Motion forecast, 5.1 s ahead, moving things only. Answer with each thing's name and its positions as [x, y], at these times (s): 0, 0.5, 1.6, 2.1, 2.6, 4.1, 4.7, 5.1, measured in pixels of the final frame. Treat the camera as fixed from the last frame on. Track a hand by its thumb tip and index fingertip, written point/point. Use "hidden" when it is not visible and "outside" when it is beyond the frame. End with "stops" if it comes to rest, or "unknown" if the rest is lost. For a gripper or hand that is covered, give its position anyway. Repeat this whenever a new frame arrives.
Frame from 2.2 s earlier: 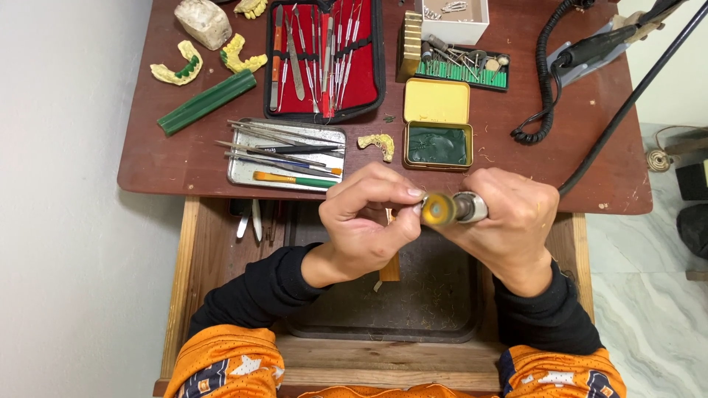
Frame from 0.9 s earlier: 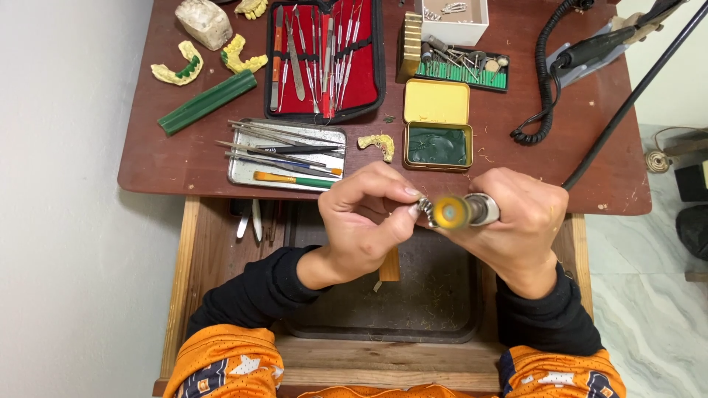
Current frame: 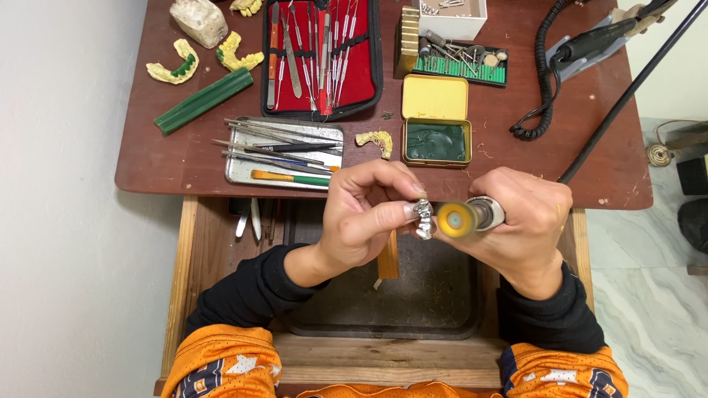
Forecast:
rotary handpiece with yellow polishing wheel: [482, 214] [483, 214] [483, 207] [471, 217] [472, 215] [483, 207] [479, 207] [464, 208]
silver dental grill: [424, 219] [429, 217] [434, 207] hidden hidden [419, 192] [412, 200] [408, 210]
left hand: [416, 205]/[417, 193] [419, 208]/[422, 196] [438, 227]/[438, 176] [437, 238]/[442, 196] [436, 238]/[443, 197] [425, 211]/[413, 157] [413, 205]/[408, 189] [417, 210]/[411, 202]
right hand: [442, 202]/[479, 210] [446, 201]/[478, 209] [455, 190]/[481, 204] [447, 189]/[473, 213] [441, 190]/[472, 211] [445, 188]/[478, 203] [452, 190]/[475, 201] [457, 193]/[470, 206]

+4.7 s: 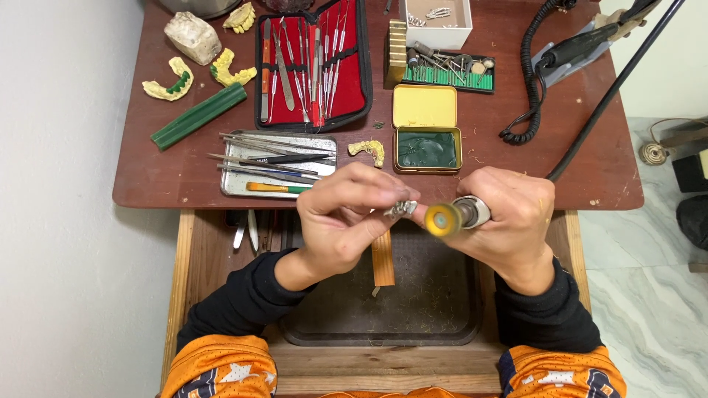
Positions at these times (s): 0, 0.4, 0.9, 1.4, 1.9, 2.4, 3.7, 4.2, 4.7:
rotary handpiece with yellow polishing wheel: [468, 213] [454, 215] [459, 212] [454, 213] [453, 214] [447, 217] [453, 219] [454, 216] [467, 209]
silver dental grill: [400, 209] [398, 218] [403, 222] [399, 216] [400, 216] [398, 218] [399, 226] [401, 230] [395, 228]
left hand: [402, 213]/[395, 198] [407, 218]/[400, 210] [405, 221]/[401, 216] [401, 214]/[396, 207] [404, 215]/[396, 207] [402, 217]/[397, 209] [405, 225]/[396, 219] [405, 230]/[397, 224] [397, 229]/[388, 222]
right hand: [441, 197]/[464, 207] [446, 199]/[460, 212] [434, 198]/[461, 211] [431, 198]/[458, 213] [434, 201]/[456, 213] [435, 203]/[453, 217] [425, 204]/[457, 215] [430, 199]/[458, 213] [421, 197]/[472, 206]

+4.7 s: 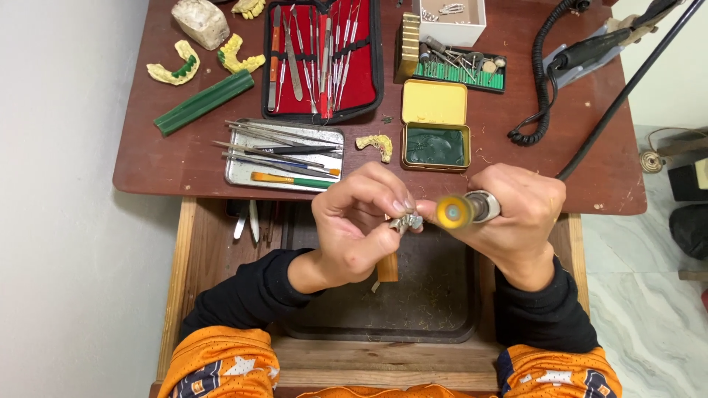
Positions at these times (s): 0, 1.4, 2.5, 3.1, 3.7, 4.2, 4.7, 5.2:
rotary handpiece with yellow polishing wheel: [478, 207] [500, 225] [469, 223] [489, 194] [489, 161] [486, 167] [525, 197] [503, 214]
silver dental grill: [407, 223] [432, 206] hidden hidden hidden hidden [445, 237] [417, 206]
left hand: [409, 224]/[400, 217] [430, 212]/[424, 184] [428, 243]/[419, 225] [405, 256]/[408, 252] [412, 314]/[423, 317] [403, 319]/[396, 320] [433, 241]/[431, 196] [409, 211]/[418, 179]
right hand: [431, 193]/[483, 205] [442, 211]/[470, 187] [405, 251]/[470, 215] [422, 217]/[485, 175] [468, 170]/[492, 140] [461, 178]/[480, 140] [488, 191]/[509, 152] [429, 237]/[497, 195]

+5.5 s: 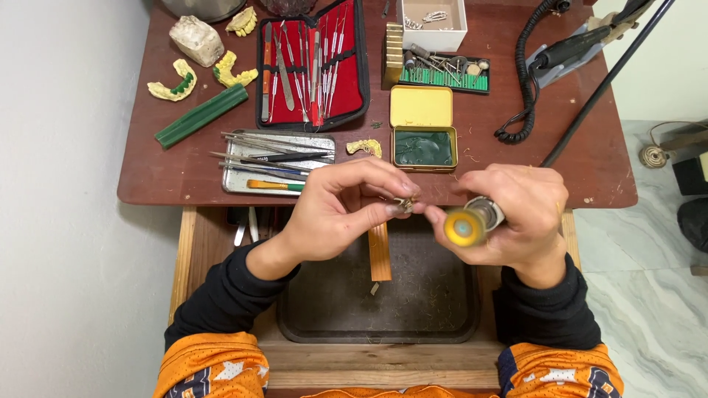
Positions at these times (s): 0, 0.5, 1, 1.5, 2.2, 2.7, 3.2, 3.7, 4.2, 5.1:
rotary handpiece with yellow polishing wheel: [481, 216] [457, 235] [483, 231] [492, 228] [477, 228] [490, 233] [476, 240] [476, 249] [472, 242] [413, 256]
silver dental grill: [406, 205] [410, 203] [403, 200] [401, 233] [384, 226] [383, 215] [361, 172] [366, 181] [368, 178] [418, 217]
left hand: [402, 209]/[407, 195] [405, 201]/[414, 186] [400, 200]/[406, 184] [401, 241]/[408, 224] [384, 240]/[386, 224] [383, 229]/[381, 210] [361, 182]/[356, 156] [369, 192]/[364, 167] [370, 188]/[365, 163] [400, 203]/[436, 220]
right hand: [426, 207]/[461, 191] [417, 206]/[416, 197] [433, 207]/[436, 191] [447, 191]/[448, 186] [429, 210]/[437, 198] [434, 206]/[447, 197] [434, 250]/[429, 222] [469, 242]/[438, 243] [437, 256]/[430, 229] [411, 251]/[412, 241]

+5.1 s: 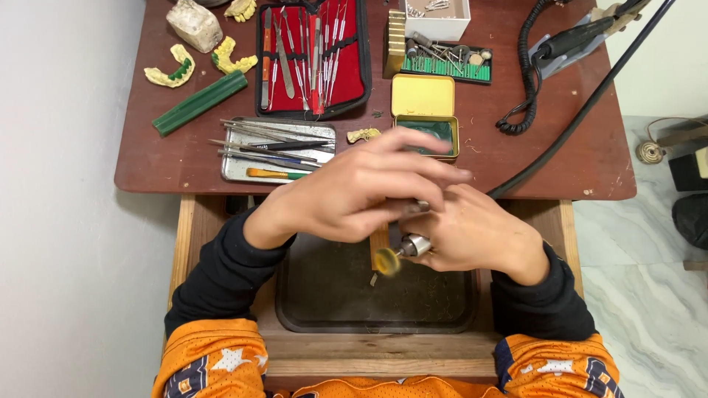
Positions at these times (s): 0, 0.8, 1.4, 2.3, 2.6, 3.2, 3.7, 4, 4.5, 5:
rotary handpiece with yellow polishing wheel: [414, 247] [400, 252] [379, 270] [373, 283] [408, 272] [508, 215] [461, 190] stops
silver dental grill: [421, 206] hidden hidden hidden hidden [408, 186] [397, 194] [398, 190] [396, 197] [397, 189]
left hand: [404, 191]/[440, 208] [419, 192]/[435, 194] [591, 220]/[573, 223] [557, 231]/[540, 234] [460, 137]/[485, 129] [398, 193]/[408, 151] [398, 198]/[391, 185] [397, 194]/[392, 189] [394, 201]/[393, 195] [394, 197]/[387, 172]
right hand: [412, 242]/[413, 232] [405, 248]/[403, 242] [380, 283]/[392, 261] [381, 287]/[392, 271] [424, 285]/[406, 260] [433, 257]/[496, 201] [395, 219]/[483, 197] [398, 215]/[482, 193] [401, 209]/[474, 196] [398, 220]/[477, 197]

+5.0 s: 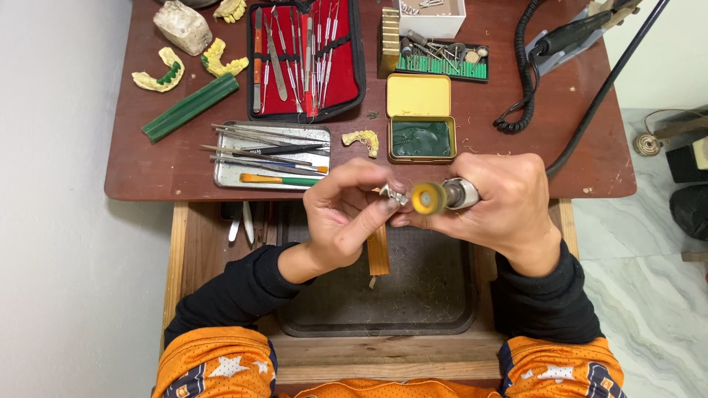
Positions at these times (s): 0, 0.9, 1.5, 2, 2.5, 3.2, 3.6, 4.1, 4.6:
rotary handpiece with yellow polishing wheel: [457, 195] [458, 193] [444, 200] [459, 199] [444, 206] [444, 205] [442, 205] [451, 201] [447, 209]
silver dental grill: [395, 196] [402, 192] [405, 192] [408, 203] [411, 196] [409, 200] [409, 199] [404, 206] [406, 207]
left hand: [392, 204]/[384, 179] [397, 193]/[399, 172] [401, 194]/[405, 175] [405, 199]/[407, 181] [408, 202]/[414, 181] [407, 205]/[412, 187] stops
right hand: [396, 226]/[477, 202] [395, 229]/[473, 199] [394, 220]/[453, 202] [401, 224]/[459, 197] [392, 232]/[446, 205] [397, 230]/[446, 205] [391, 231]/[446, 203] [399, 219]/[454, 202] [409, 204]/[445, 204]

